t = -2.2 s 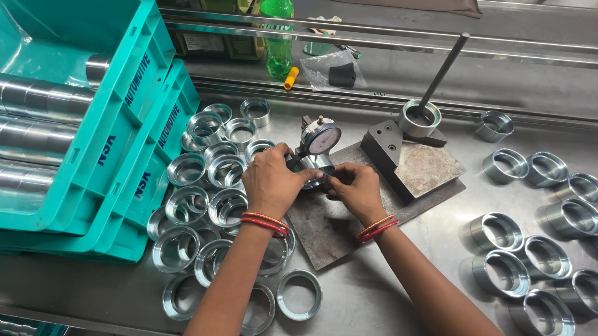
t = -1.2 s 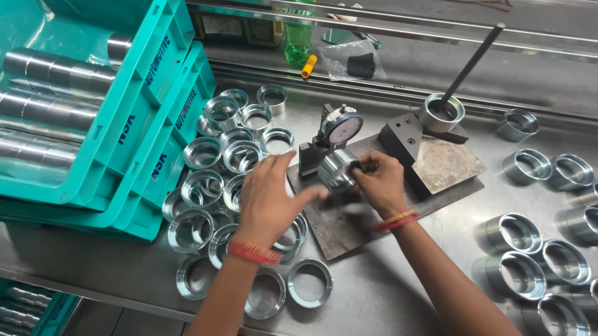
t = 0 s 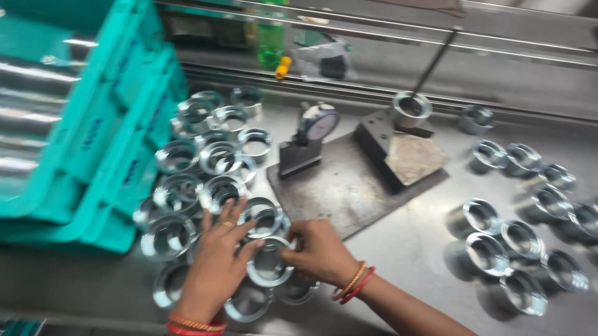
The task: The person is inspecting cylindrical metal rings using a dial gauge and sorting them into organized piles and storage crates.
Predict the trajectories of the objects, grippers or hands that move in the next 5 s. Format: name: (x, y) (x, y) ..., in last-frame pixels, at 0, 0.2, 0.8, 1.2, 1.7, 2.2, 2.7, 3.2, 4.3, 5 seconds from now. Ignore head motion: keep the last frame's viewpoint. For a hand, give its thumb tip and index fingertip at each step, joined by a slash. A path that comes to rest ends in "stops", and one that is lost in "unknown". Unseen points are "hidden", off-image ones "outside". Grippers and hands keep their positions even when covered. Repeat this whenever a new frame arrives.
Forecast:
shiny steel ring: (484, 255) (484, 255) (489, 253) (390, 239) (306, 174) (299, 161) (306, 158) (313, 153) (319, 146) (270, 139)
left hand: (259, 242)/(254, 225) (261, 246)/(256, 225) (267, 230)/(260, 207) (325, 236)/(322, 204) (290, 193)/(288, 176) (289, 181)/(280, 165) (302, 175)/(282, 139) (312, 167)/(286, 147) (320, 164)/(289, 145) (270, 161)/(266, 161)
right hand: (285, 251)/(290, 247) (311, 236)/(318, 231) (459, 269)/(469, 261) (389, 256)/(388, 244) (321, 181)/(317, 163) (313, 169)/(311, 159) (318, 169)/(314, 163) (321, 169)/(317, 162) (329, 160)/(328, 148) (328, 208)/(324, 188)

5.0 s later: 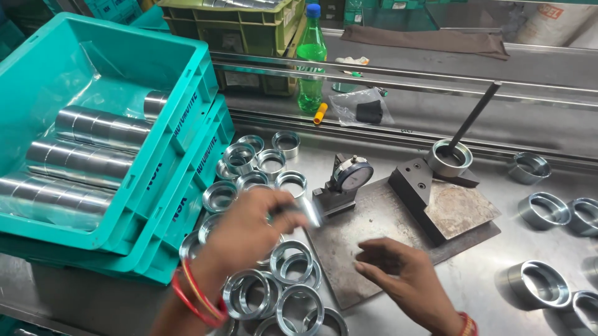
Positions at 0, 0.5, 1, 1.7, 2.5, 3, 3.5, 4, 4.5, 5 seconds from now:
shiny steel ring: (305, 213) (271, 162) (256, 177) stops
shiny steel ring: outside outside outside outside (353, 248) (335, 220) (341, 217) (346, 216) (350, 215) (350, 214)
shiny steel ring: (239, 157) (239, 157) (230, 161) (226, 178) (222, 174) stops
left hand: (304, 220)/(300, 219) (281, 170)/(279, 164) (257, 187)/(253, 183) (276, 195)/(270, 182) (335, 264)/(330, 245) (321, 235)/(314, 215) (335, 228)/(313, 196) (344, 225)/(317, 205) (350, 223)/(316, 202) (355, 221)/(316, 206)
right hand: (361, 267)/(358, 244) (443, 303)/(443, 297) (449, 319)/(443, 306) outside (365, 250)/(359, 228) (348, 223)/(345, 214) (349, 221)/(348, 216) (354, 221)/(353, 216) (358, 223)/(356, 217) (360, 220)/(360, 211)

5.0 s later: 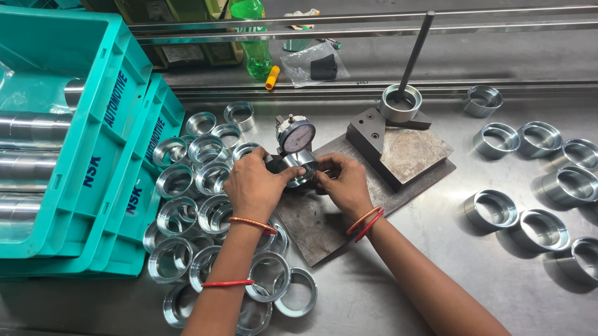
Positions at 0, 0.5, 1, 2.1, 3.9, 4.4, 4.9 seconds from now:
shiny steel ring: (299, 168) (300, 168) (306, 192) (201, 91) (192, 121) stops
shiny steel ring: (482, 101) (482, 101) (482, 101) (482, 101) (481, 92) (478, 126) (473, 153)
shiny steel ring: (496, 141) (496, 141) (496, 141) (496, 141) hidden (495, 144) (490, 179)
shiny steel ring: (538, 140) (538, 140) (538, 140) (538, 140) (538, 140) (539, 146) (535, 170)
left hand: (305, 174)/(267, 166) (308, 170)/(270, 169) (262, 218)/(230, 196) (251, 268)/(225, 249) unknown
right hand: (316, 173)/(315, 163) (312, 169)/(315, 157) (316, 184)/(317, 179) (212, 85)/(222, 79) (466, 110)/(483, 98) (468, 148)/(484, 134) (468, 180)/(480, 165)

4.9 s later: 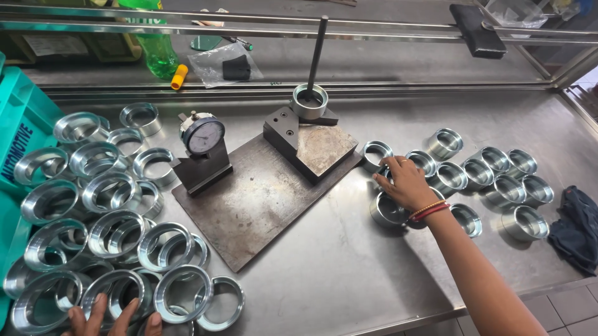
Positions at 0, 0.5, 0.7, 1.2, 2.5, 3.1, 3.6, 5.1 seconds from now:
shiny steel ring: (377, 155) (373, 194) (357, 212) (215, 226) (205, 186) (210, 184) (213, 183) (268, 310)
shiny steel ring: (389, 209) (389, 209) (389, 209) (389, 209) (389, 209) (389, 209) (389, 209) (391, 250)
shiny steel ring: (390, 175) (396, 207) (400, 223) stops
shiny steel ring: (420, 165) (416, 193) stops
right hand: (375, 178)/(383, 164) (374, 217)/(373, 200) (356, 229)/(356, 214) (232, 242)/(219, 220) (226, 191)/(225, 188) (230, 190)/(228, 183) (231, 186)/(230, 180) (380, 272)/(385, 255)

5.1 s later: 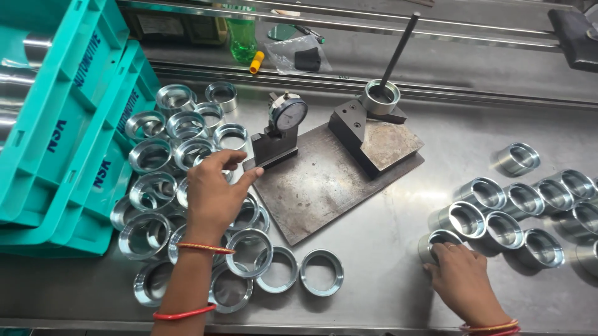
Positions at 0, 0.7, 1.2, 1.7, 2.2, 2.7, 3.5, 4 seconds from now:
shiny steel ring: (439, 247) (268, 164) (267, 151) (277, 148) (279, 148) (279, 149) (345, 204) (365, 265)
left hand: (259, 173)/(243, 157) (254, 182)/(252, 160) (261, 168)/(243, 137) (277, 156)/(258, 131) (281, 155)/(258, 135) (283, 154)/(256, 135) (264, 165)/(233, 147) (272, 185)/(250, 166)
right hand: (426, 265)/(433, 250) (287, 173)/(281, 154) (285, 157)/(282, 152) (290, 158)/(287, 156) (291, 157)/(289, 155) (295, 155)/(293, 147) (356, 194)/(358, 187) (419, 237)/(426, 231)

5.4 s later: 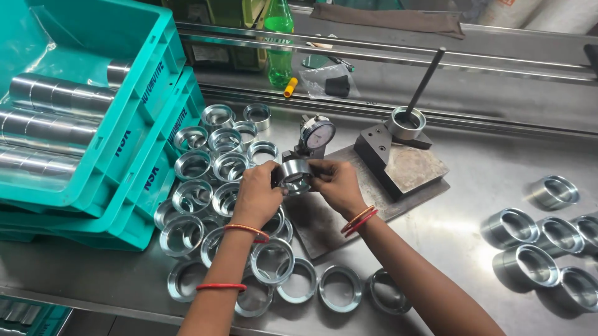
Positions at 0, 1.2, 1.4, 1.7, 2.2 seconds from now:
shiny steel ring: (296, 175) (314, 167) (314, 167) (316, 167) (322, 169)
left hand: (285, 189)/(280, 172) (314, 176)/(293, 154) (315, 176)/(292, 154) (317, 176)/(291, 154) (323, 179)/(290, 154)
right hand: (310, 179)/(305, 163) (324, 175)/(322, 171) (325, 174)/(323, 170) (326, 172)/(325, 164) (333, 169)/(333, 162)

